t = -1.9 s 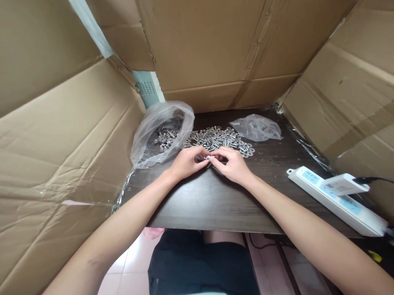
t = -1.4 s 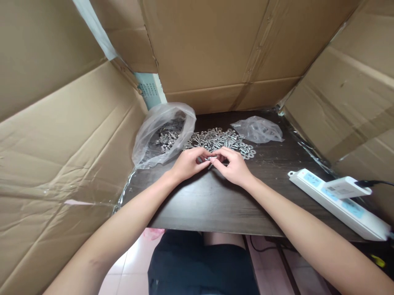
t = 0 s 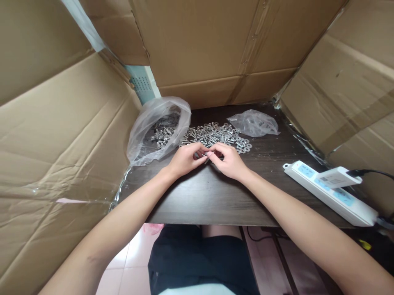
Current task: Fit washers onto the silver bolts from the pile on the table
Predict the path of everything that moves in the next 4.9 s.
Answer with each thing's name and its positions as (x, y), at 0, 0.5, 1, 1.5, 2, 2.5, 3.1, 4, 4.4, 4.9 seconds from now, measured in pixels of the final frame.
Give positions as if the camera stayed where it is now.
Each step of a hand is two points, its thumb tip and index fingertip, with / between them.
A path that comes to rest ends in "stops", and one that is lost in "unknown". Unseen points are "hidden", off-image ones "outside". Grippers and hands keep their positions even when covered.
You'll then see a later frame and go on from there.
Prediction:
left hand: (208, 156)/(207, 154) (208, 156)/(207, 153) (208, 157)/(208, 155) (207, 158)/(208, 155) (209, 155)/(208, 154) (182, 130)/(175, 137) (190, 142)/(191, 141) (197, 151)/(195, 150) (194, 147)/(192, 147) (203, 152)/(201, 152)
right hand: (209, 153)/(208, 157) (209, 153)/(208, 154) (209, 154)/(208, 156) (208, 153)/(209, 158) (209, 151)/(210, 157) (215, 145)/(213, 144) (212, 159)/(210, 158) (244, 141)/(241, 144) (250, 151)/(250, 149) (245, 153)/(245, 150)

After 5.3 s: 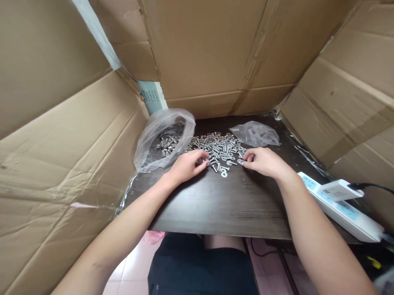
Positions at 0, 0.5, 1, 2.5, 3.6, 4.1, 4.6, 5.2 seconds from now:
flat silver washer: (242, 162) (226, 159) (214, 160) (214, 162) (207, 160) stops
left hand: (207, 162)/(208, 159) (208, 162)/(214, 157) (211, 163)/(215, 158) (213, 166)/(217, 158) (202, 161)/(206, 158) (201, 159)/(204, 157) (205, 161)/(207, 158) (206, 161)/(207, 160)
right hand: (245, 164)/(244, 162) (226, 159)/(228, 160) (215, 162)/(215, 160) (216, 161)/(214, 165) (213, 166)/(209, 162) (210, 169)/(205, 167) (215, 169)/(209, 169) (214, 169)/(212, 170)

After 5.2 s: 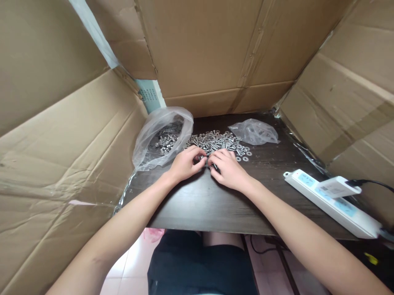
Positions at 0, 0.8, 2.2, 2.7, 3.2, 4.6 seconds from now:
small silver washer: (209, 166) (211, 159) (211, 161) (210, 161) (212, 155) (210, 159)
left hand: (204, 159)/(206, 158) (207, 162)/(210, 157) (207, 161)/(210, 147) (206, 162)/(211, 148) (208, 161)/(212, 150) (207, 160)/(212, 152)
right hand: (212, 167)/(210, 168) (212, 159)/(210, 159) (212, 161)/(209, 156) (213, 161)/(209, 162) (212, 157)/(209, 155) (211, 159)/(210, 161)

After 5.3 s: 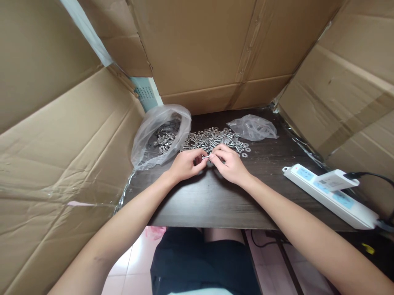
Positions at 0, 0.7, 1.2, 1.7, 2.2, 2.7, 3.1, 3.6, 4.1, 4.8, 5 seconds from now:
right hand: (210, 155)/(213, 163) (209, 157)/(211, 160) (213, 152)/(214, 157) (213, 152)/(213, 157) (211, 154)/(211, 159) (207, 163)/(212, 166) (209, 158)/(211, 159) stops

